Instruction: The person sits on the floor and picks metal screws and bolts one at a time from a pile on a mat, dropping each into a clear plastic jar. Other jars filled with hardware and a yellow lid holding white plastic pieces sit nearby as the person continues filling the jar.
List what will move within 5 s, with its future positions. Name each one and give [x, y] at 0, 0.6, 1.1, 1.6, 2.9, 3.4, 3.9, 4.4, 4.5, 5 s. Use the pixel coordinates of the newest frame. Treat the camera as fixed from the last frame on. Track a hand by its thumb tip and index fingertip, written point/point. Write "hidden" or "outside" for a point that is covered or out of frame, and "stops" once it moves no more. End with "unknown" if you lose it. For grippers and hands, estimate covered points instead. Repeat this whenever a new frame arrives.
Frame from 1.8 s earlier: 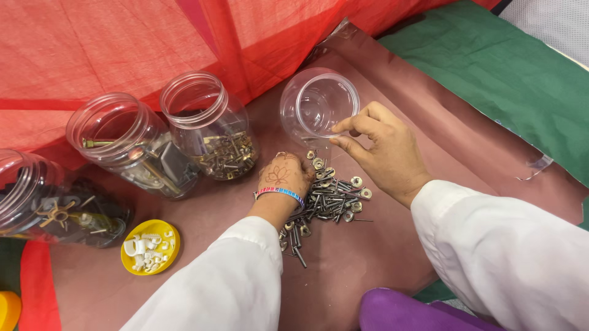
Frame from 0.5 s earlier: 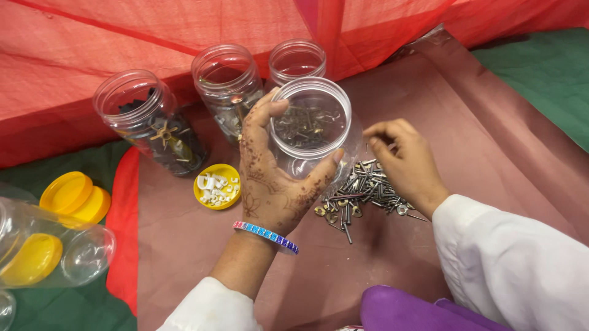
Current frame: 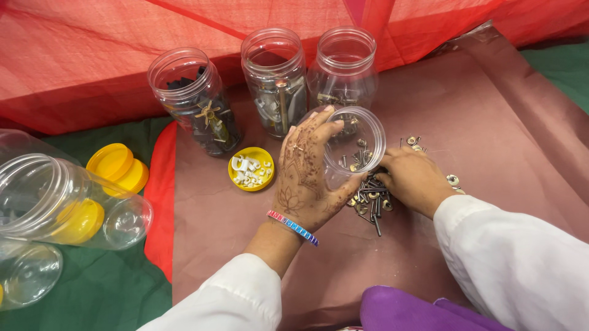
clear plastic jar: [333, 149] [333, 146] [331, 145] [340, 139] [352, 138] [348, 141] stops
left hand: [365, 176]/[340, 120] [373, 178]/[364, 110] [368, 183]/[371, 116] [374, 172]/[357, 104] [379, 173]/[367, 104] stops
right hand: [381, 179]/[377, 168] [369, 153]/[366, 141] [372, 162]/[365, 150] [382, 72]/[380, 62] [392, 135]/[390, 124] [373, 56]/[365, 42] [382, 161]/[376, 151] [376, 176]/[382, 173] [378, 176]/[382, 174] [380, 46]/[385, 38]

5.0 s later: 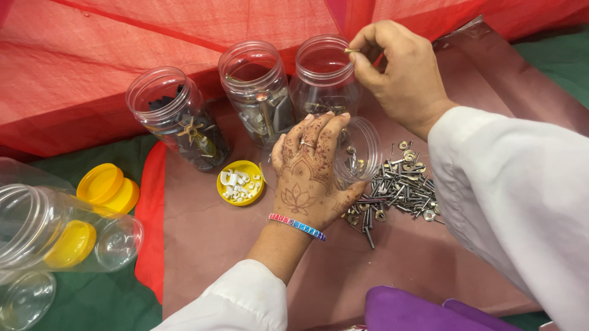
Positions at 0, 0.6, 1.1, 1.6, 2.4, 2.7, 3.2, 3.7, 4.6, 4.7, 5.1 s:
clear plastic jar: [327, 154] [325, 152] [326, 154] [322, 156] [322, 159] [320, 159] [319, 158] [313, 159] stops
right hand: [354, 58]/[358, 49] [384, 116]/[380, 107] [383, 167]/[380, 161] [375, 171]/[365, 161] [423, 162]/[421, 157] [427, 169]/[425, 162] [431, 165]/[435, 164] [364, 168]/[363, 160] [424, 157]/[419, 153] [425, 157]/[423, 159] [373, 169]/[372, 160]

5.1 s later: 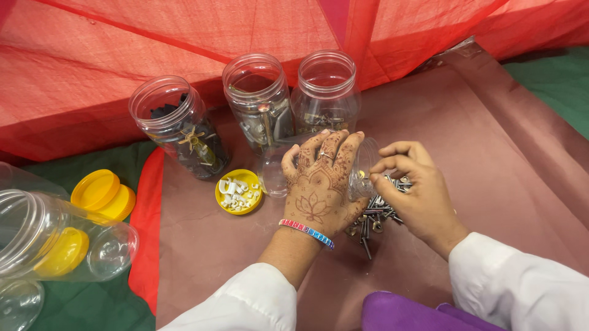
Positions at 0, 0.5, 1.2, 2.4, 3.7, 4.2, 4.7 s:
right hand: [376, 178]/[375, 170] [406, 145]/[404, 136] [405, 161]/[406, 156] [412, 173]/[413, 163] [405, 173]/[397, 165] [404, 178]/[404, 173] [371, 188]/[369, 181]

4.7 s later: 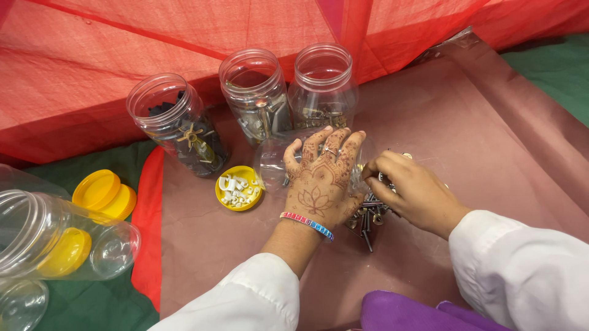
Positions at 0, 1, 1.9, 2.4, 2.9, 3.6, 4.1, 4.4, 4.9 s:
right hand: [371, 182]/[369, 175] [393, 162]/[396, 156] [396, 183]/[399, 171] [405, 178]/[405, 172] [417, 170]/[416, 165] [360, 181]/[360, 175] [430, 178]/[427, 167] [425, 188]/[432, 190] [434, 179]/[436, 177]

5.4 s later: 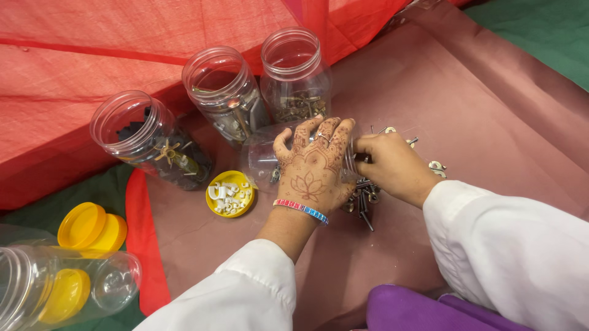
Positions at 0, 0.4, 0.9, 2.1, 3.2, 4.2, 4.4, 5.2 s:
right hand: [355, 163]/[349, 156] [381, 139]/[378, 132] [410, 170]/[411, 161] [367, 154]/[361, 147] [409, 142]/[406, 137] [424, 152]/[421, 146] [411, 144]/[408, 140] [411, 153]/[409, 146]

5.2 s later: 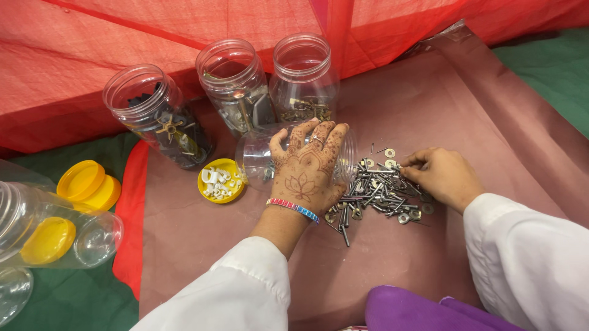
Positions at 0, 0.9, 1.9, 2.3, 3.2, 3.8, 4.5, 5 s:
right hand: [404, 171]/[404, 164] [353, 170]/[350, 163] [393, 166]/[396, 160] [350, 168]/[350, 167] [391, 159]/[397, 150] [351, 166]/[349, 157] [395, 169]/[396, 165] [368, 162]/[367, 157]

